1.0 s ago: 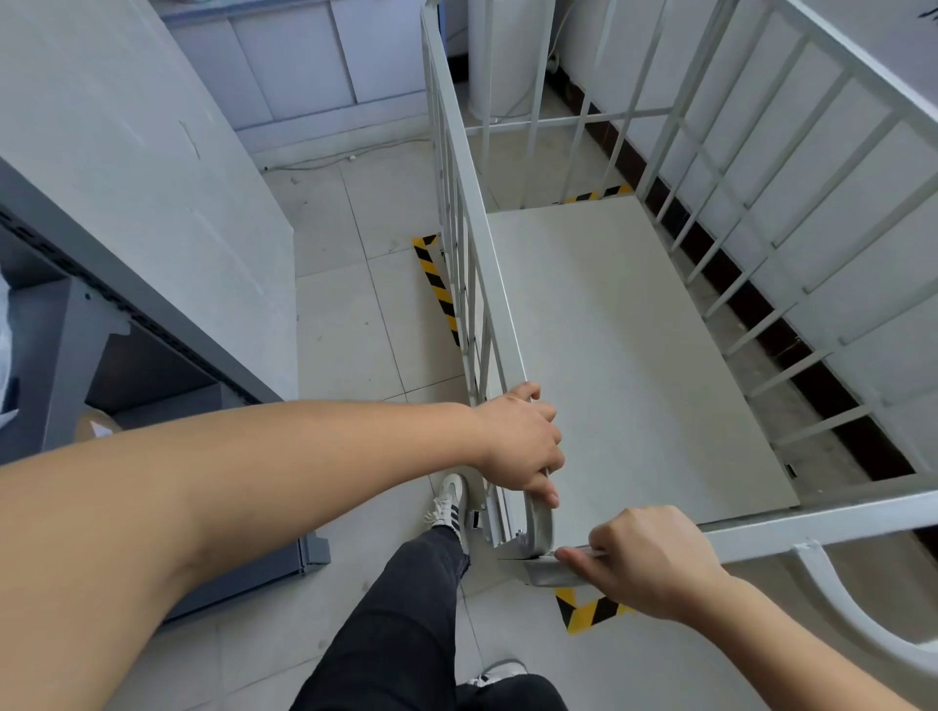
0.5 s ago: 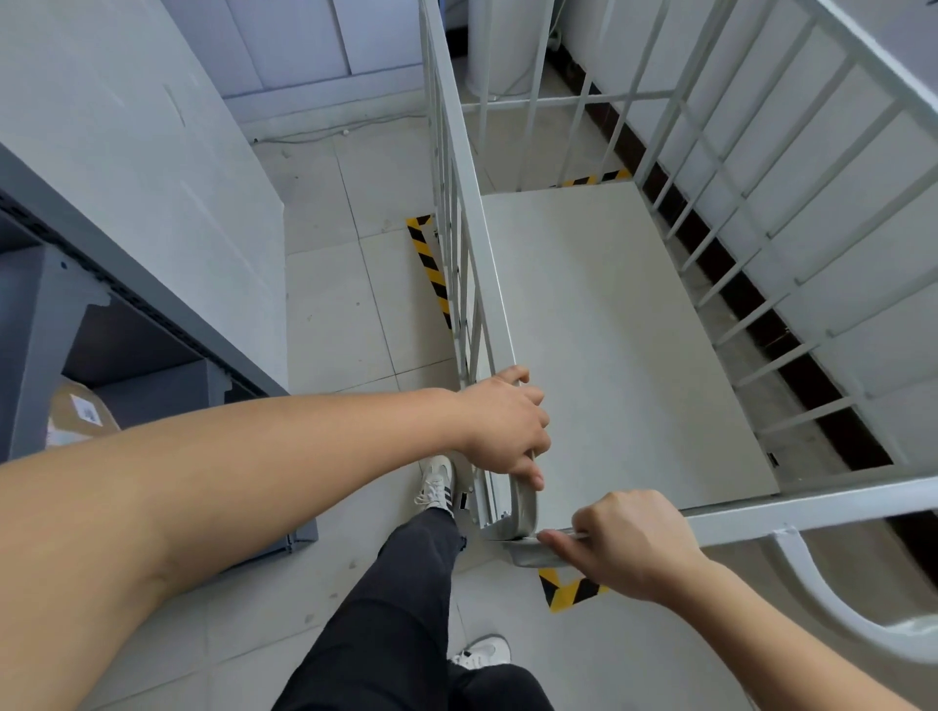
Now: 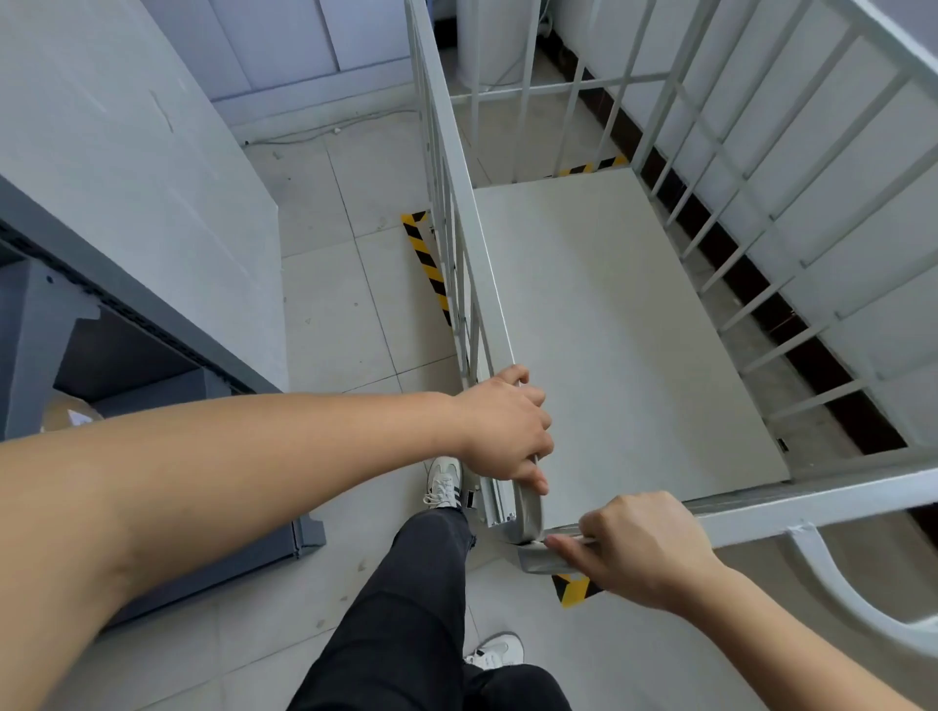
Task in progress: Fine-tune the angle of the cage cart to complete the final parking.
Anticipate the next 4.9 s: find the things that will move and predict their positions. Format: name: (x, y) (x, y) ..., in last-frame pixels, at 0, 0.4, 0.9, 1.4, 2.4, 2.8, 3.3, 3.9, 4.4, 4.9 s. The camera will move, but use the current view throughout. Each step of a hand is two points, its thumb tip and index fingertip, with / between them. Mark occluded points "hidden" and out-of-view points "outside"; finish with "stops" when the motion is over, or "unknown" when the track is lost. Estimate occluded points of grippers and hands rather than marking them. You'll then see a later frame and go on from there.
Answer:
white metal cage cart: (630, 298) (629, 291) (639, 300) (651, 307) (684, 360) (766, 345) (865, 327) (859, 326) (848, 326) (847, 320)
left hand: (555, 481)/(526, 456) (556, 480)/(524, 458) (556, 482)/(524, 459) (554, 480)/(519, 459) (597, 485)/(569, 477) (838, 493)/(774, 491) (908, 495)/(824, 506) (909, 497)/(810, 498) (917, 506)/(809, 500) (913, 495)/(812, 494)
right hand: (549, 539)/(618, 541) (550, 540)/(617, 536) (547, 530)/(624, 544) (548, 529)/(623, 542) (664, 518)/(687, 515) (883, 491)/(872, 471) outside outside outside outside

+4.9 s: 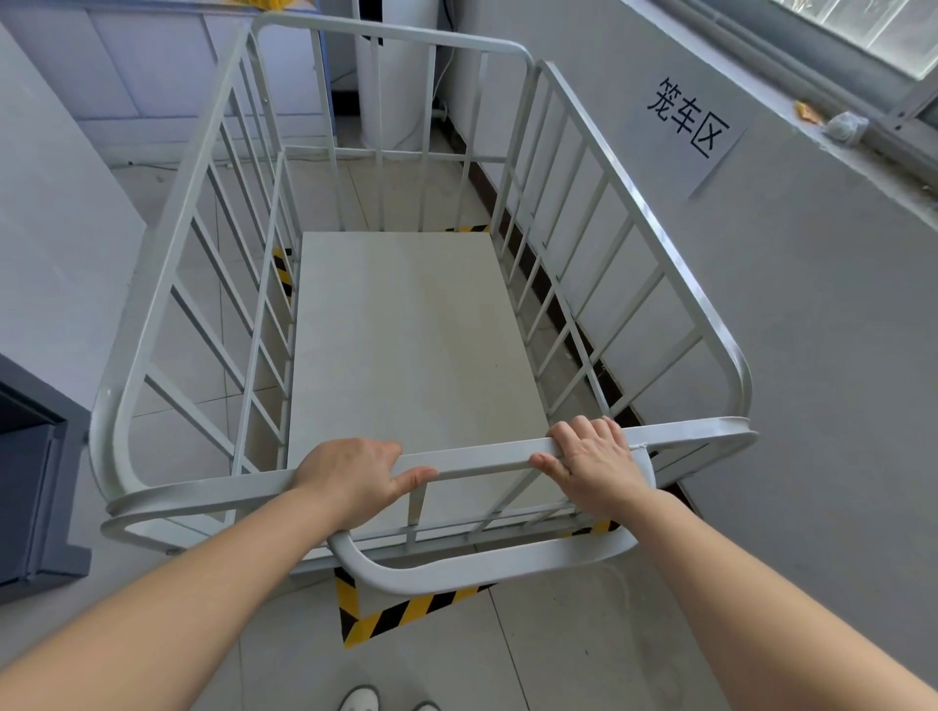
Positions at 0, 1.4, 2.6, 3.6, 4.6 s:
white metal cage cart: (409, 323) (497, 342) (557, 319) (639, 304) (617, 320)
left hand: (434, 466)/(386, 472) (474, 542)/(417, 579) (560, 513)/(504, 551) (693, 482)/(622, 521) (608, 482)/(602, 493)
right hand: (535, 450)/(549, 439) (555, 522)/(558, 532) (623, 493)/(642, 513) (724, 453)/(757, 469) (720, 454)/(708, 461)

